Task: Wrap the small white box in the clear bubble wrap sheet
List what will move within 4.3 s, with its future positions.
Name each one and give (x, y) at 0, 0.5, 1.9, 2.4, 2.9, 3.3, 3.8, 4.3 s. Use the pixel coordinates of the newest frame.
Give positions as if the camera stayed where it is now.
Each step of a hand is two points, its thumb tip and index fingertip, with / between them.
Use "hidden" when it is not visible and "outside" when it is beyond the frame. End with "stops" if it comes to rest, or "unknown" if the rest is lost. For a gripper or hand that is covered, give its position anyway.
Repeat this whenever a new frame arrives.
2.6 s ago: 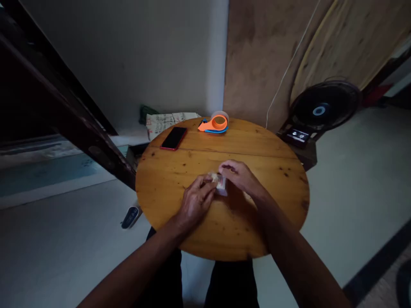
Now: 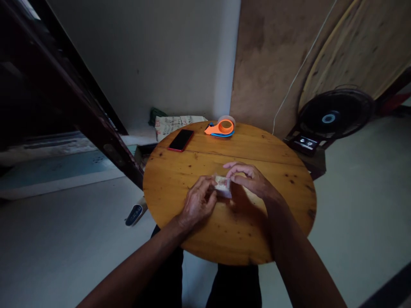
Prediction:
small white box: (222, 186) (221, 185) (222, 185) (225, 182) (223, 184) (224, 191) (222, 190) (223, 177)
clear bubble wrap sheet: (223, 187) (223, 188) (223, 186) (227, 175) (226, 175) (227, 178) (226, 179) (222, 176)
left hand: (213, 193)/(218, 186) (213, 192)/(218, 189) (216, 192)/(217, 179) (219, 196)/(219, 177) (220, 196)/(218, 174) (217, 193)/(217, 183) (222, 199)/(225, 184) (203, 180)/(198, 179)
right hand: (230, 178)/(227, 182) (224, 182)/(222, 181) (226, 172)/(223, 174) (238, 160)/(235, 160) (234, 165)/(237, 158) (237, 163)/(238, 154) (226, 174)/(226, 163) (246, 166)/(242, 158)

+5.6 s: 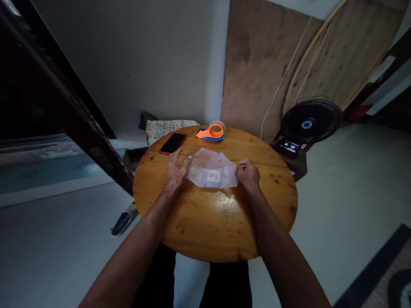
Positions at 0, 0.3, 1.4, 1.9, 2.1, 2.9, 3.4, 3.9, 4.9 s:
clear bubble wrap sheet: (213, 170) (212, 170) (211, 168) (213, 170) (213, 170) (212, 174) (210, 181) stops
left hand: (191, 157)/(186, 150) (199, 164)/(201, 161) (200, 170)/(203, 169) (201, 172)/(199, 174) (201, 172)/(199, 173) (200, 188)/(205, 190) (219, 209)/(219, 214) (223, 206)/(225, 210) (227, 207)/(225, 209)
right hand: (240, 167)/(238, 165) (228, 163)/(224, 162) (225, 154)/(226, 156) (238, 158)/(235, 161) (238, 158)/(235, 160) (236, 158)/(234, 160) (237, 159)/(234, 161) (239, 161)/(238, 162) (226, 171)/(230, 176)

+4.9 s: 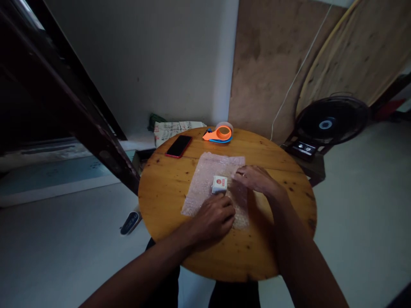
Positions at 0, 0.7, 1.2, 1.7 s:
left hand: (234, 217)/(233, 219) (232, 222)/(247, 211) (235, 225)/(245, 212) (231, 222)/(246, 212)
right hand: (234, 176)/(238, 181) (236, 177)/(235, 180) (228, 186)/(227, 180) unknown

